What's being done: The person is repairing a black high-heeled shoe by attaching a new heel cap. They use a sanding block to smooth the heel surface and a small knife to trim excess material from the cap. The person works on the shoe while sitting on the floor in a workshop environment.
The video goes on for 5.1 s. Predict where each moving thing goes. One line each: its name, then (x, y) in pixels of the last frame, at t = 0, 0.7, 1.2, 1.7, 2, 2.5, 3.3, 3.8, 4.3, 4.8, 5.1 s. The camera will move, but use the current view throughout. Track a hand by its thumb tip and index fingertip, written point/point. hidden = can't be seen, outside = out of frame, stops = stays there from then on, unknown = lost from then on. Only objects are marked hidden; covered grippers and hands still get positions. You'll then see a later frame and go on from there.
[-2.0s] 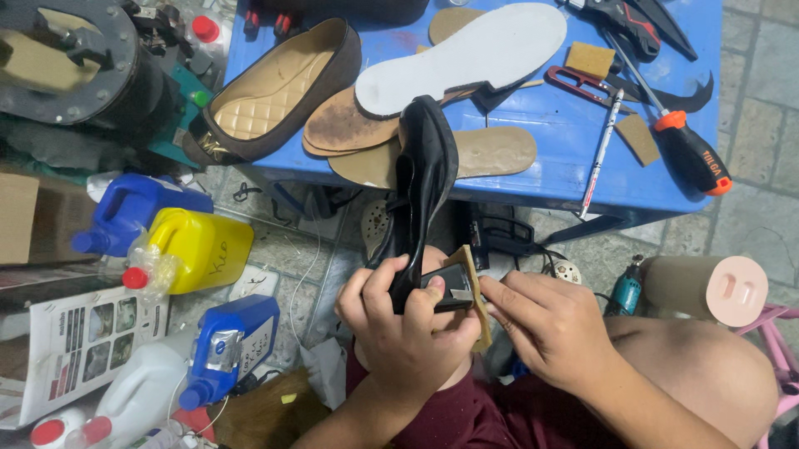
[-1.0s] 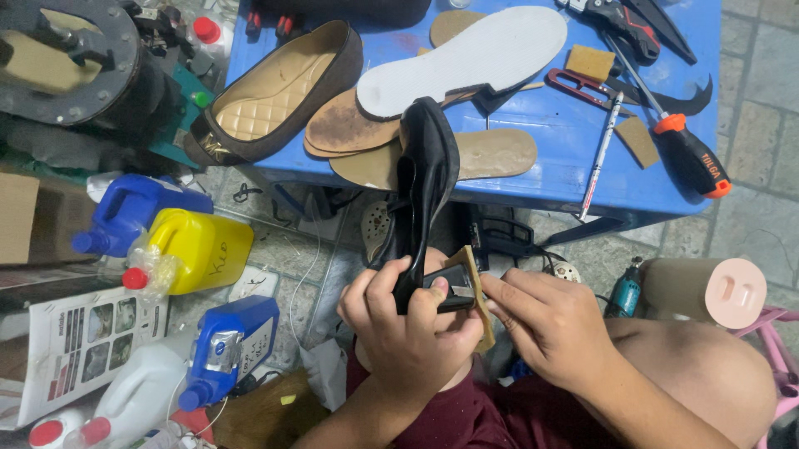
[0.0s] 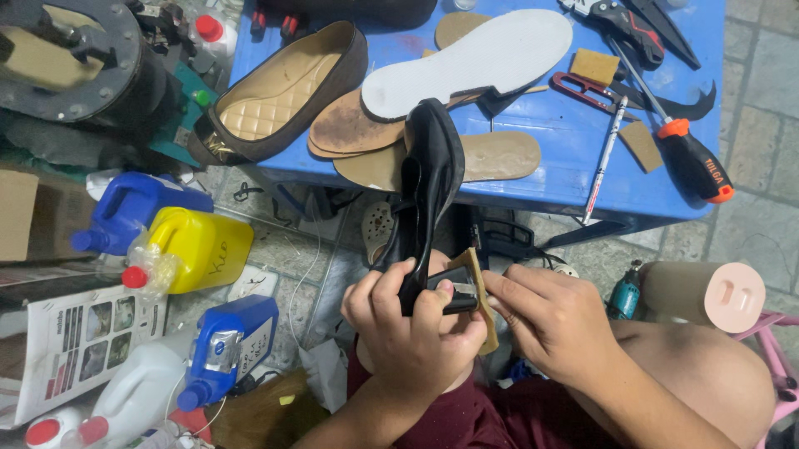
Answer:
tan rubber offcut ring: (484, 302) (483, 300) (484, 298) (486, 298) (488, 299) (490, 297) (489, 298) (489, 299) (489, 299) (487, 299) (501, 297)
left hand: (470, 296)/(438, 293) (479, 303)/(438, 252) (477, 306)/(439, 256) (480, 302)/(441, 256) (484, 303)/(443, 258) (487, 301)/(443, 257) (487, 305)/(445, 260) (486, 309)/(444, 259) (482, 310)/(444, 259) (482, 310)/(444, 260) (485, 300)/(439, 258)
right hand: (493, 303)/(481, 273) (492, 297)/(478, 271) (492, 297)/(480, 269) (491, 290)/(480, 261) (494, 286)/(478, 261) (494, 281)/(481, 244) (495, 282)/(481, 241) (492, 275)/(481, 241) (490, 271)/(480, 241) (490, 270)/(478, 242) (502, 278)/(476, 245)

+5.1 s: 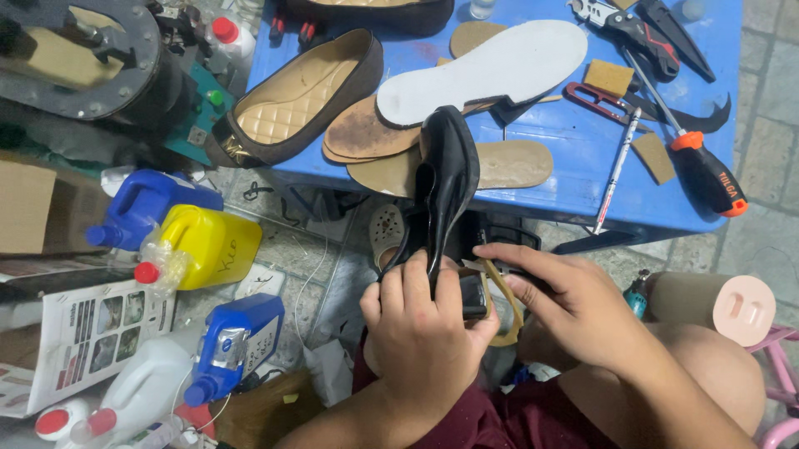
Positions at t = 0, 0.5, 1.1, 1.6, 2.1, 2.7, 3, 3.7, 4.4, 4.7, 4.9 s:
black high-heeled shoe: (443, 208) (444, 209) (438, 208) (440, 208) (441, 207) (460, 190) (479, 214) (513, 299) (539, 308) (576, 306) (589, 320)
small thin trimming knife: (502, 268) (499, 266) (504, 268) (498, 266) (519, 253) (560, 284) (582, 299) (649, 348) (619, 281) (678, 266) (673, 265)
left hand: (491, 306)/(446, 262) (491, 305)/(447, 262) (486, 300)/(442, 259) (491, 304)/(444, 262) (480, 302)/(445, 266) (509, 348)/(456, 268) (520, 350)/(486, 281) (513, 398)/(501, 329) (515, 289)/(519, 237) (516, 285)/(534, 249) (519, 283)/(542, 250)
right hand: (509, 284)/(483, 251) (501, 278)/(482, 253) (507, 283)/(487, 242) (501, 278)/(476, 244) (519, 266)/(500, 239) (533, 308)/(544, 258) (526, 353)/(556, 281) (586, 377)/(599, 319) (614, 330)/(565, 264) (627, 309)/(603, 259) (638, 285)/(598, 257)

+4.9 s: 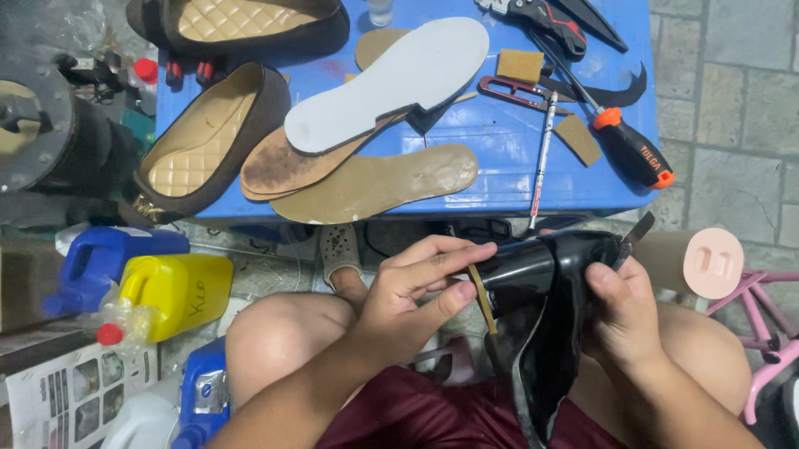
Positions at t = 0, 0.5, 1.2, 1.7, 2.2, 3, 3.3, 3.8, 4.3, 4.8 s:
black high-heeled shoe: (549, 312) (548, 312) (547, 339) (495, 367) (467, 245) (449, 248) (453, 248) (445, 252) stops
small thin trimming knife: (632, 239) (627, 238) (550, 223) (543, 262) (536, 265) (491, 175) (482, 175) (478, 177) (477, 182) (477, 184)
left hand: (469, 288)/(489, 250) (473, 280)/(488, 244) (473, 306)/(490, 261) (466, 334)/(470, 245) (442, 182)/(455, 130) (444, 181)/(458, 156) (443, 182)/(459, 158) (441, 185)/(459, 160) stops
right hand: (597, 266)/(560, 239) (585, 262)/(561, 241) (549, 237)/(517, 245) (514, 255)/(502, 247) (543, 280)/(515, 237) (509, 192)/(496, 172) (514, 198)/(487, 170) (512, 199)/(485, 170) (511, 201)/(485, 175) (512, 207)/(485, 177)

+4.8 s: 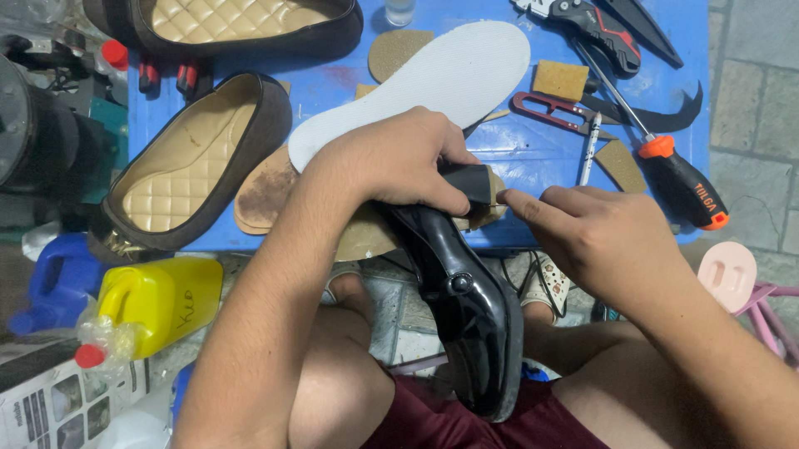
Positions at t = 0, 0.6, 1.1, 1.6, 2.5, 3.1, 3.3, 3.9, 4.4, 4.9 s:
left hand: (457, 212)/(476, 178) (457, 211)/(475, 175) (457, 212)/(477, 177) (456, 211)/(476, 175) (455, 212)/(474, 174) (457, 213)/(477, 177) (458, 215)/(477, 176) (458, 216)/(477, 178) (458, 219)/(479, 179) (469, 221)/(492, 187)
right hand: (538, 230)/(509, 196) (538, 231)/(508, 197) (535, 233)/(506, 196) (533, 235)/(504, 197) (537, 244)/(504, 198) (534, 246)/(502, 202) (534, 245)/(503, 202) (531, 244)/(506, 209) (531, 252)/(509, 216) (527, 246)/(512, 217)

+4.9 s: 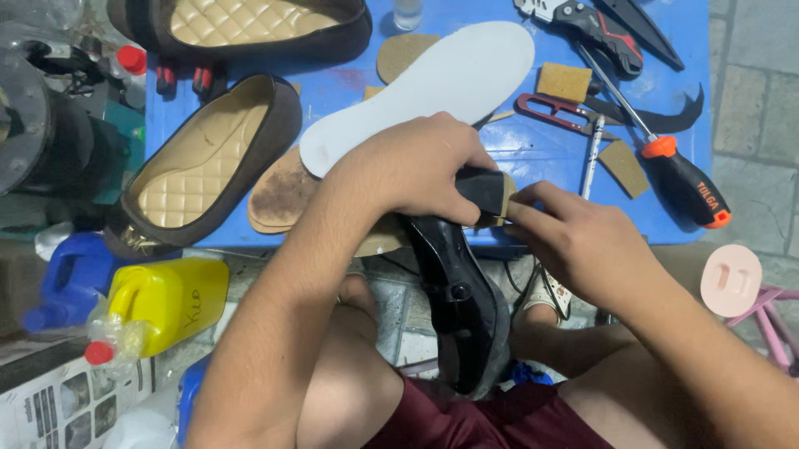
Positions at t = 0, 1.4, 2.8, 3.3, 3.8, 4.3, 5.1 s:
black high-heeled shoe: (457, 281) (500, 270) (493, 276) (494, 276) (510, 259) (531, 300) (562, 335)
small thin trimming knife: hidden hidden hidden hidden (559, 203) (594, 235) (629, 197)
white marker pen: (589, 167) (589, 167) (589, 167) (583, 155) (622, 161) stops
left hand: (469, 217)/(491, 184) (514, 214)/(535, 173) (519, 220)/(546, 181) (518, 219)/(546, 181) (507, 194)/(538, 142) (493, 222)/(553, 146) (492, 247)/(510, 164)
right hand: (527, 242)/(512, 213) (561, 228)/(559, 220) (564, 258)/(544, 232) (561, 249)/(541, 231) (592, 224)/(569, 201) (544, 229)/(565, 200) (584, 198)/(581, 176)

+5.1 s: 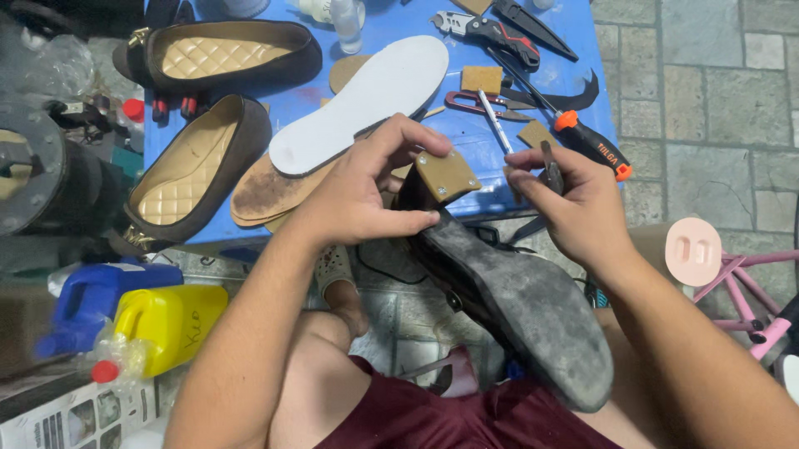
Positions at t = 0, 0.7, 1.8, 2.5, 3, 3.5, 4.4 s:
black high-heeled shoe: (499, 284) (520, 199) (407, 231) (424, 250) (436, 247) stops
small thin trimming knife: (551, 175) (684, 235) (512, 205) (554, 200) (527, 179) (497, 190) (491, 194)
left hand: (433, 220)/(435, 152) (409, 189)/(430, 157) (419, 200)/(418, 154) (422, 227)/(436, 191) (425, 207)/(443, 194) (428, 200)/(451, 181) (436, 207)/(448, 201)
right hand: (515, 180)/(512, 164) (612, 269)/(570, 207) (491, 212)/(485, 203) (533, 185)/(523, 171) (523, 195)/(520, 177) (507, 207)/(497, 188) (522, 218)/(496, 192)

